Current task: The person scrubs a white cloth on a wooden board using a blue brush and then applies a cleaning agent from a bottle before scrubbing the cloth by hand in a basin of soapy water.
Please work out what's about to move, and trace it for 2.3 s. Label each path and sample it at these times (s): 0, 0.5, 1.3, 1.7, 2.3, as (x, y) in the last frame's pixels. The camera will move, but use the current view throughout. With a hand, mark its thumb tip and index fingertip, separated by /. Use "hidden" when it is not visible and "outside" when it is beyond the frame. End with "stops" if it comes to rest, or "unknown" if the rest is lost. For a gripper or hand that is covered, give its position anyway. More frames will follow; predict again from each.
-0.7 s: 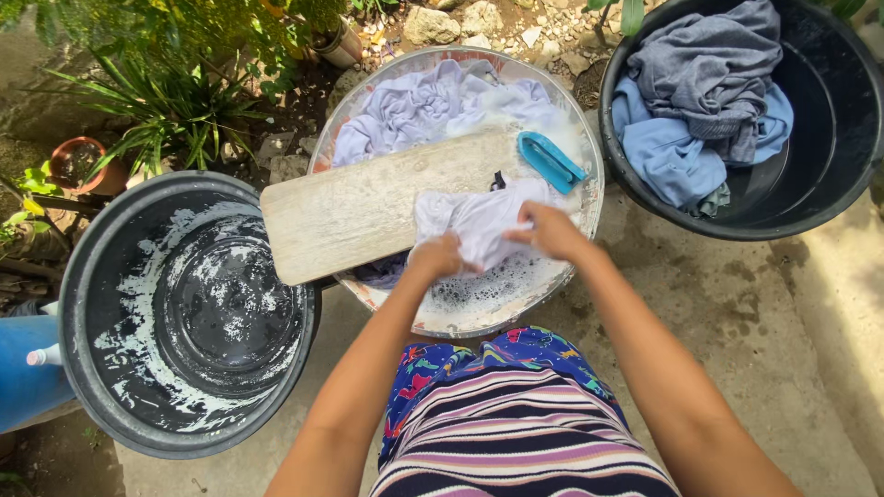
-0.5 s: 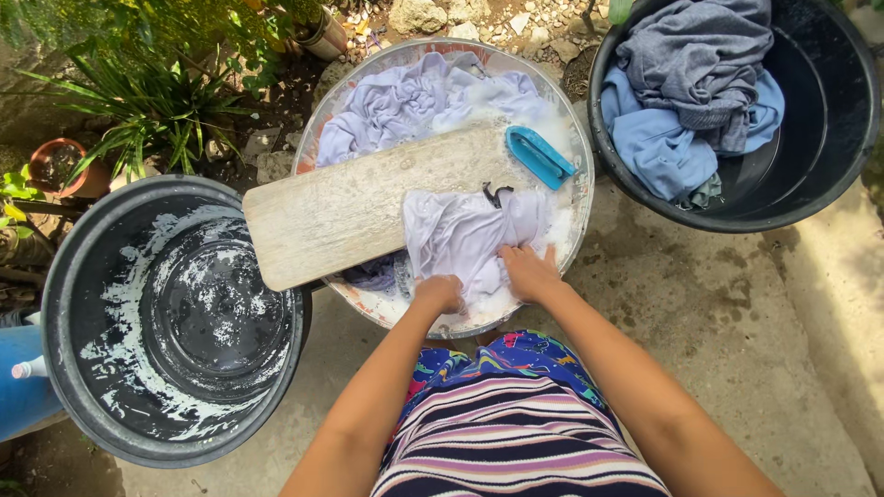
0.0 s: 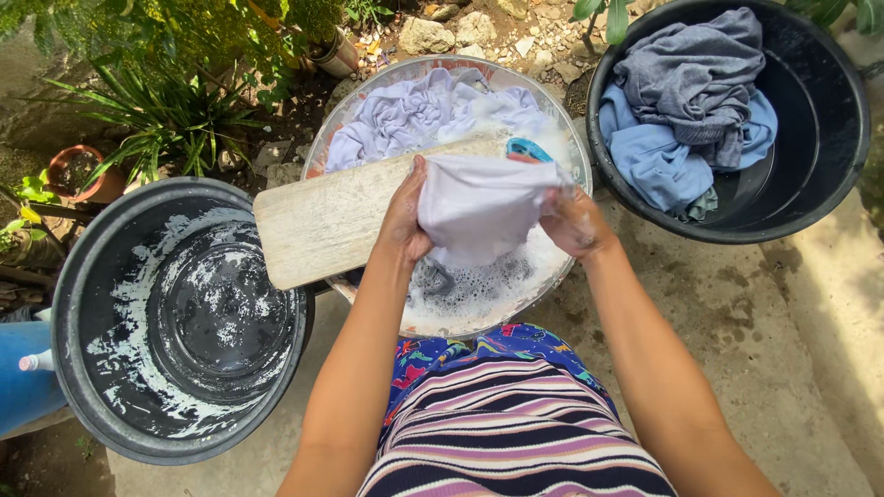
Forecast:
small white cloth: (481, 204) (453, 208) (478, 206) (476, 228) (459, 210)
left hand: (417, 159)/(452, 164) (453, 184)/(474, 185) (399, 160)/(429, 171) (467, 186)/(482, 206) (433, 171)/(448, 162)
right hand: (548, 191)/(524, 178) (445, 197)/(449, 197) (574, 146)/(535, 148) (459, 174)/(466, 187) (476, 256)/(475, 249)

